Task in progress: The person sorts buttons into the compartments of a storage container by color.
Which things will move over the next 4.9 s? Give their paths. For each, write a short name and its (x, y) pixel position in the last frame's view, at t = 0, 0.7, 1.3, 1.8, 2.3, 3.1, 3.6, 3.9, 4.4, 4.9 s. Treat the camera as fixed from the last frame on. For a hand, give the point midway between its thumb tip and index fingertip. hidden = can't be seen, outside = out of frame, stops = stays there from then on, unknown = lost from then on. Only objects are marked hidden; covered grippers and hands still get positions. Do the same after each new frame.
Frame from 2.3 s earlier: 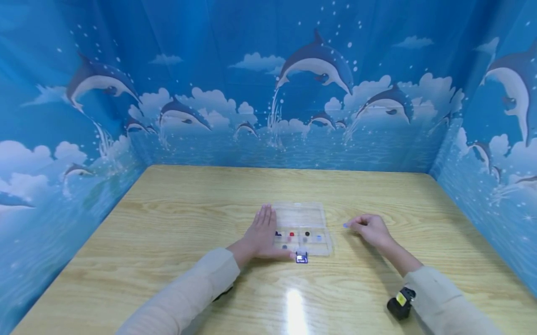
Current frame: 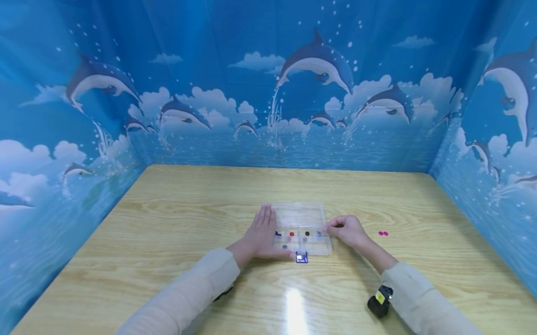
right hand: (325, 230) (334, 224) (343, 223) (350, 223) (358, 224) (368, 226) (375, 227) (378, 227) (380, 230) (379, 231)

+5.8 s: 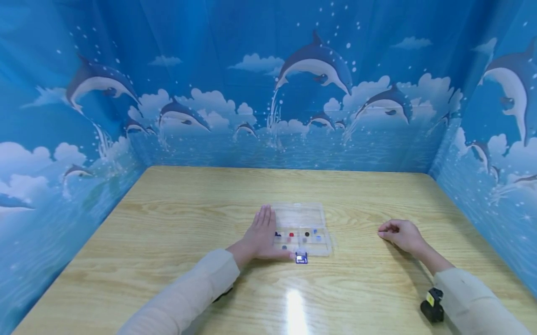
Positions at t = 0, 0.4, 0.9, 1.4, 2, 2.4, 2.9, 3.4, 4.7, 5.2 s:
bright pink button: (380, 233) (379, 232) (379, 232) (377, 231) (374, 229) (369, 229) (361, 232) (351, 235) (332, 238) (323, 242)
right hand: (380, 233) (381, 233) (381, 231) (381, 230) (377, 229) (371, 230) (363, 232) (353, 234) (334, 238) (326, 242)

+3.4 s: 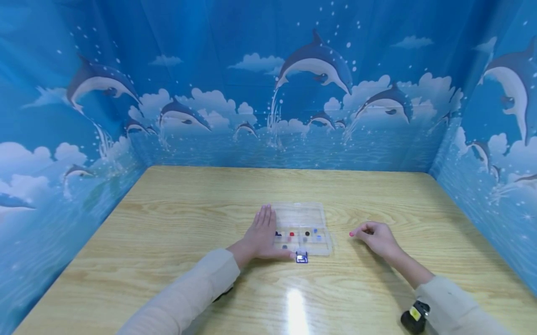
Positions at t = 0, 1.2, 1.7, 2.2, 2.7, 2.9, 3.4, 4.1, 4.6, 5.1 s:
bright pink button: (352, 234) (332, 237) (323, 242) (320, 244) (316, 247) stops
right hand: (354, 234) (335, 238) (326, 241) (322, 244) (321, 245) (322, 243) (331, 234) (347, 228) (357, 227) (365, 226)

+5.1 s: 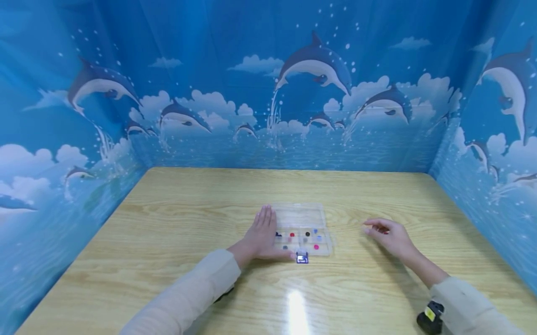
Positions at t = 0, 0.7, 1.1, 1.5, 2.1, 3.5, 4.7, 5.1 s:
bright pink button: (386, 234) (386, 234) (386, 234) (386, 234) (386, 234) (386, 233) (377, 233) (372, 232)
right hand: (365, 226) (378, 223) (381, 223) (384, 226) (384, 230) (389, 232) (380, 232) (375, 232)

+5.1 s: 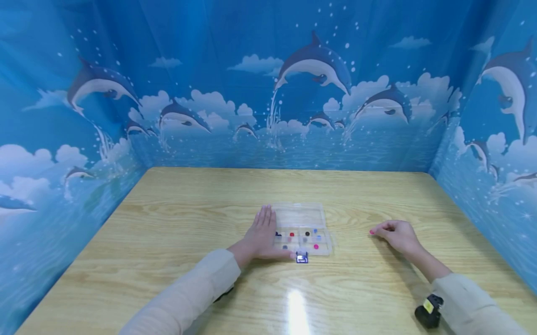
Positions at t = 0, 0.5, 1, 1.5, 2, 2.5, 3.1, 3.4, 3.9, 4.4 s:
bright pink button: (372, 232) (365, 233) (356, 234) (348, 236) (336, 237) (327, 239) (321, 241) (319, 242) (317, 245) (316, 246)
right hand: (375, 232) (366, 232) (358, 234) (350, 236) (339, 237) (330, 239) (323, 241) stops

